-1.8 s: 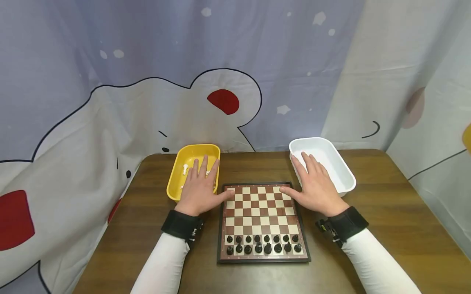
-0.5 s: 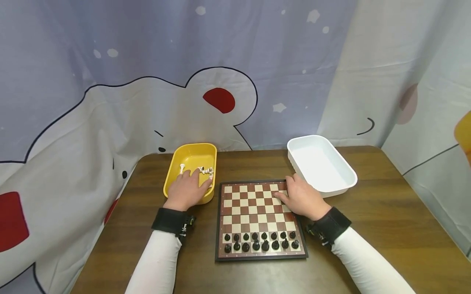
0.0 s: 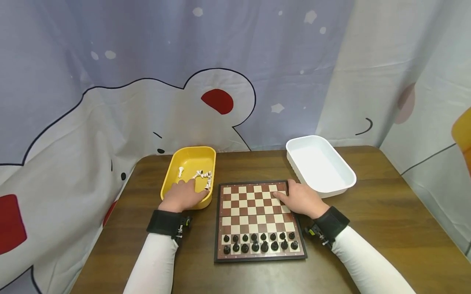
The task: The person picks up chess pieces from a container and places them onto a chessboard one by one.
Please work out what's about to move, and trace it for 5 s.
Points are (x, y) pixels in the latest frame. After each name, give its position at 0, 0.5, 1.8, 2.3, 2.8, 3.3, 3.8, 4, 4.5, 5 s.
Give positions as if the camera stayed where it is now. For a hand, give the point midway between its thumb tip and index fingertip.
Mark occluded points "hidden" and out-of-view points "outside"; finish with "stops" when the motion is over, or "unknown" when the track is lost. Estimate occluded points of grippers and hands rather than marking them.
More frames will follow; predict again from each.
left hand: (199, 186) (196, 198) (193, 207) (192, 203) (193, 196) (195, 193) (197, 188) (197, 186) (196, 185) (199, 182)

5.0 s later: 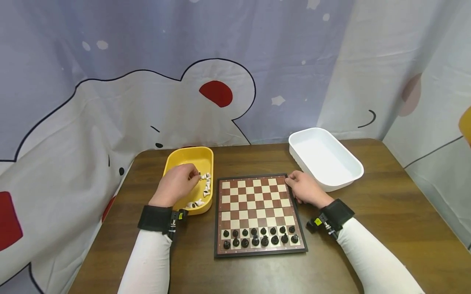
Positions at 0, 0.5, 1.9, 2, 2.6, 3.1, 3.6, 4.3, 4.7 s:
white chess pawn: (200, 176) (204, 176) hidden hidden hidden (280, 187) stops
left hand: (197, 177) (201, 174) (248, 180) (252, 180) (268, 180) (279, 184) stops

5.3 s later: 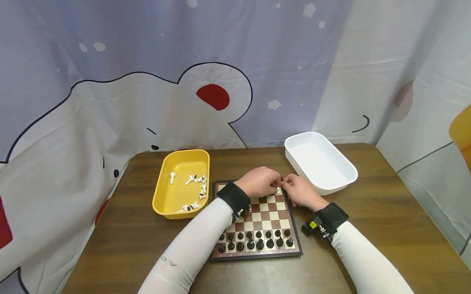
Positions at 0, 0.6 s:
left hand: (274, 185) (264, 175)

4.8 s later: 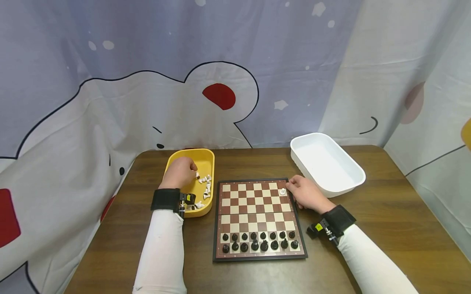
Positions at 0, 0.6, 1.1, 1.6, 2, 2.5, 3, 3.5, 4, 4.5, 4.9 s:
white chess bishop: (197, 174) (200, 169) (207, 166) (227, 164) (242, 169) (257, 180) (264, 185) stops
left hand: (195, 171) (198, 166) (205, 163) (224, 162) (239, 167) (254, 177) (261, 181) stops

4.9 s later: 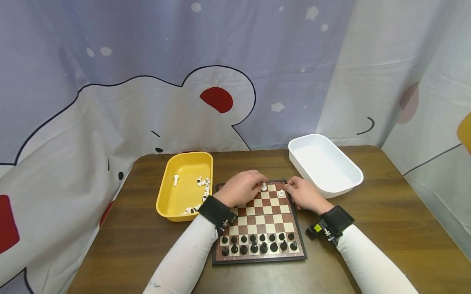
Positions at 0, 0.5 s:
left hand: (262, 182) (244, 167)

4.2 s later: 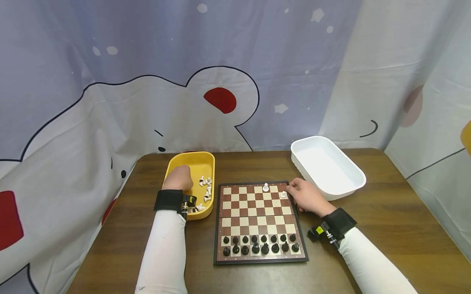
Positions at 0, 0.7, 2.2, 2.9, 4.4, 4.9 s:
tall white chess piece: hidden hidden (208, 159) (214, 158) (246, 175) (249, 180)
left hand: (188, 181) (188, 179) (206, 160) (212, 159) (244, 173) (245, 177)

